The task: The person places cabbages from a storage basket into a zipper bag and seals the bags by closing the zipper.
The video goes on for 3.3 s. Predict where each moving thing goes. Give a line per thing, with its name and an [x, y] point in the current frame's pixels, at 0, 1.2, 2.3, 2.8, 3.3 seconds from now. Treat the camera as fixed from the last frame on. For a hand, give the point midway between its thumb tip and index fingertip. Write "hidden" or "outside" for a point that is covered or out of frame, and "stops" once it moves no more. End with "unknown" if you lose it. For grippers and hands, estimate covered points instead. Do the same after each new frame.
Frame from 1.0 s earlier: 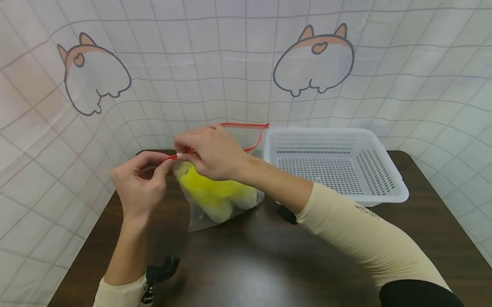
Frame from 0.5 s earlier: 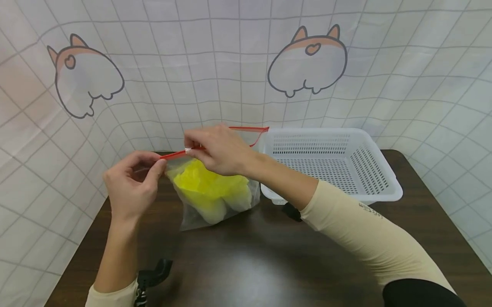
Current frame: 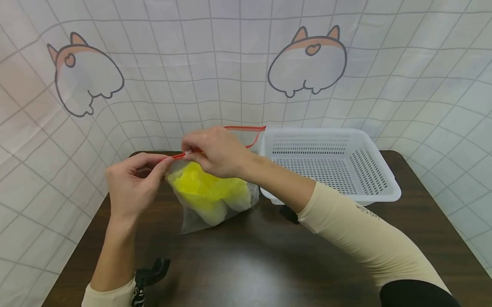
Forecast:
clear red-zipper bag containing yellow cabbages: [214, 182] [199, 186] [205, 151] [208, 177] [213, 206]
left hand: [173, 160] [137, 165] [157, 154] [163, 206] [171, 250]
right hand: [189, 157] [247, 146] [254, 132] [262, 181] [271, 224]

